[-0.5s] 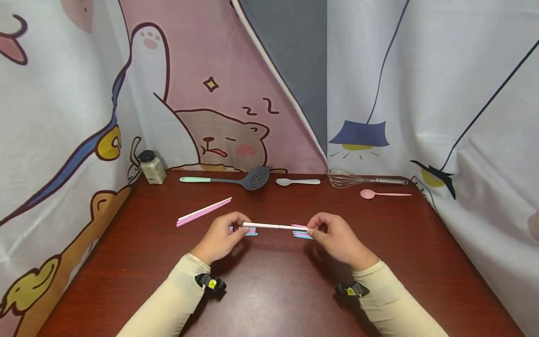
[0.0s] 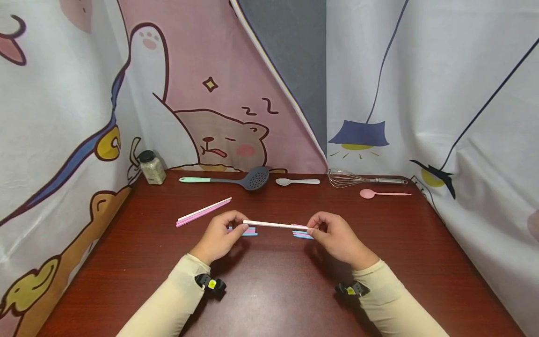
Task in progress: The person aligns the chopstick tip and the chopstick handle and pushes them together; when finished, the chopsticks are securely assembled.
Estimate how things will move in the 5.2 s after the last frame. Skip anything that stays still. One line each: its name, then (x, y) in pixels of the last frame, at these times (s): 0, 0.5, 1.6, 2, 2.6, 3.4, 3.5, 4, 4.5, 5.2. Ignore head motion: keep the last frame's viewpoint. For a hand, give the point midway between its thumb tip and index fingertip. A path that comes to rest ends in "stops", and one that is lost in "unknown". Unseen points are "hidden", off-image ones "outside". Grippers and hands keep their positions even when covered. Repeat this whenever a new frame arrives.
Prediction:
white chopstick handle: (261, 223) (261, 221) (262, 224) (242, 213) (192, 199) (194, 210) stops
white chopstick tip: (294, 227) (294, 225) (294, 225) (276, 215) (217, 192) (220, 201) stops
left hand: (254, 225) (253, 221) (254, 224) (232, 213) (182, 203) (184, 213) (184, 212) (223, 217) (235, 230) (235, 230)
right hand: (314, 232) (312, 228) (312, 227) (313, 223) (316, 222) (320, 228) (321, 229) (325, 235) (328, 237) (328, 238)

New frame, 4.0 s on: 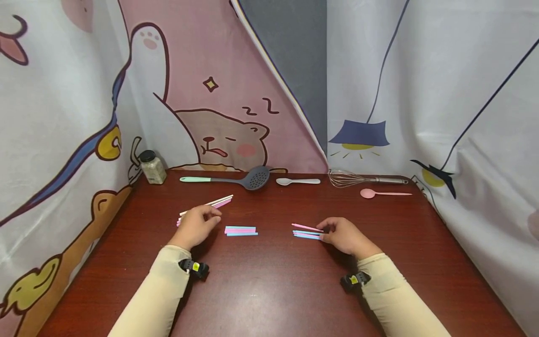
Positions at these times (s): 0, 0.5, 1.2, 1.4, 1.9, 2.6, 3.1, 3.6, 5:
blue chopstick handle: (241, 227) (241, 227) (240, 227) (240, 227) (242, 229) (256, 223) (260, 223) stops
blue chopstick tip: (307, 233) (307, 233) (307, 233) (307, 233) (307, 233) (292, 226) (293, 222) stops
left hand: (224, 217) (236, 230) (236, 230) (236, 231) (235, 232) (249, 225) (251, 226) stops
right hand: (325, 234) (328, 237) (328, 237) (328, 238) (329, 238) (313, 227) (315, 222) stops

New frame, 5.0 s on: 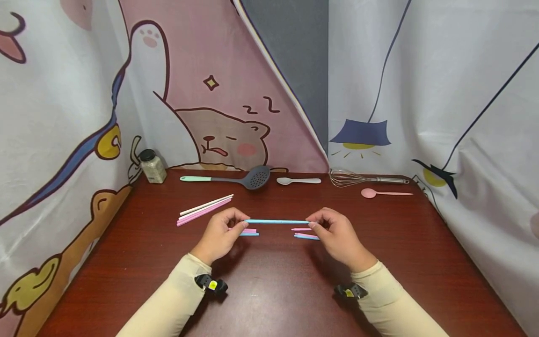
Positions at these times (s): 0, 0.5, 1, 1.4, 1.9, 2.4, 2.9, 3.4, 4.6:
blue chopstick handle: (263, 221) (261, 221) (226, 212) (210, 215) (200, 218) stops
blue chopstick tip: (295, 222) (293, 222) (253, 213) (239, 211) (225, 205) stops
left hand: (254, 223) (251, 222) (217, 212) (200, 217) (190, 224) (222, 225) (239, 235) (239, 237) (246, 240)
right hand: (315, 223) (312, 223) (315, 224) (317, 224) (320, 224) (319, 235) (319, 243) stops

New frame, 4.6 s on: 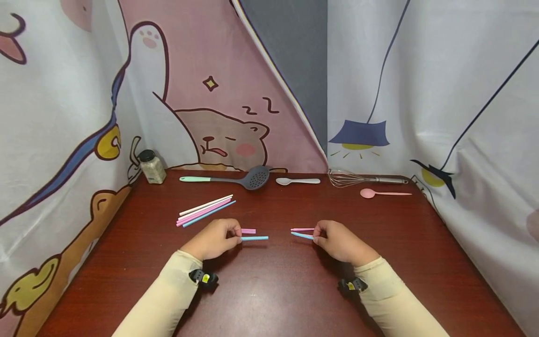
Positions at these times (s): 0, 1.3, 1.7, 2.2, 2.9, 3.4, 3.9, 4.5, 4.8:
blue chopstick handle: (254, 239) (264, 229) (261, 226) (262, 223) (246, 215) (226, 212) (211, 216) (203, 221) (202, 221)
blue chopstick tip: (304, 236) (293, 229) (295, 227) (293, 223) (276, 212) (251, 210) (236, 208) (228, 208) (228, 209)
left hand: (246, 240) (255, 231) (255, 228) (255, 225) (238, 217) (217, 216) (202, 221) (195, 226) (216, 223)
right hand: (321, 241) (309, 231) (310, 228) (310, 225) (311, 223) (312, 223) (316, 222) (321, 229) (321, 237)

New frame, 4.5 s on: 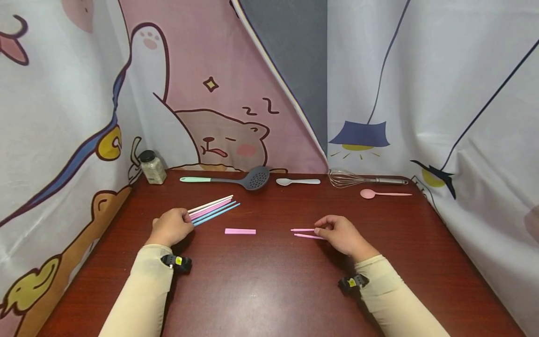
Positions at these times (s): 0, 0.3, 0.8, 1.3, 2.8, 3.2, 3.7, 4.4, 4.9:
pink chopstick handle: (241, 233) (241, 233) (242, 233) (242, 240) (262, 230) (261, 228) (262, 230) (261, 224) (263, 225)
pink chopstick tip: (309, 237) (309, 237) (307, 237) (307, 246) (292, 229) (293, 228) (293, 230) (292, 226) (293, 226)
left hand: (195, 226) (216, 223) (238, 236) (236, 241) (256, 232) (256, 230) (256, 233) (253, 224) (254, 227)
right hand: (321, 229) (321, 238) (323, 244) (326, 248) (308, 231) (308, 230) (308, 234) (309, 230) (311, 227)

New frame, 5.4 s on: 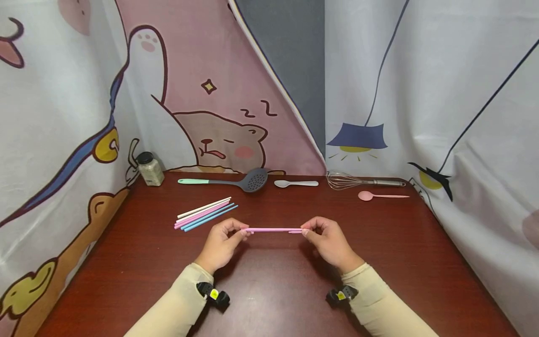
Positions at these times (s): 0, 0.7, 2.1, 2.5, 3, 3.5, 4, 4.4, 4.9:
pink chopstick handle: (261, 229) (249, 225) (210, 223) (205, 226) stops
pink chopstick tip: (290, 229) (279, 224) (233, 215) stops
pink chopstick handle: (246, 233) (246, 233) (246, 233) (240, 234) (242, 243) (256, 237) (262, 234) stops
pink chopstick tip: (296, 232) (296, 232) (296, 232) (302, 240) (305, 251) (294, 238) (291, 232) stops
left hand: (252, 231) (241, 225) (209, 227) (236, 235) (235, 245) (248, 240) (253, 237) stops
right hand: (308, 231) (309, 230) (313, 235) (315, 242) (323, 252) (310, 238) (307, 232) stops

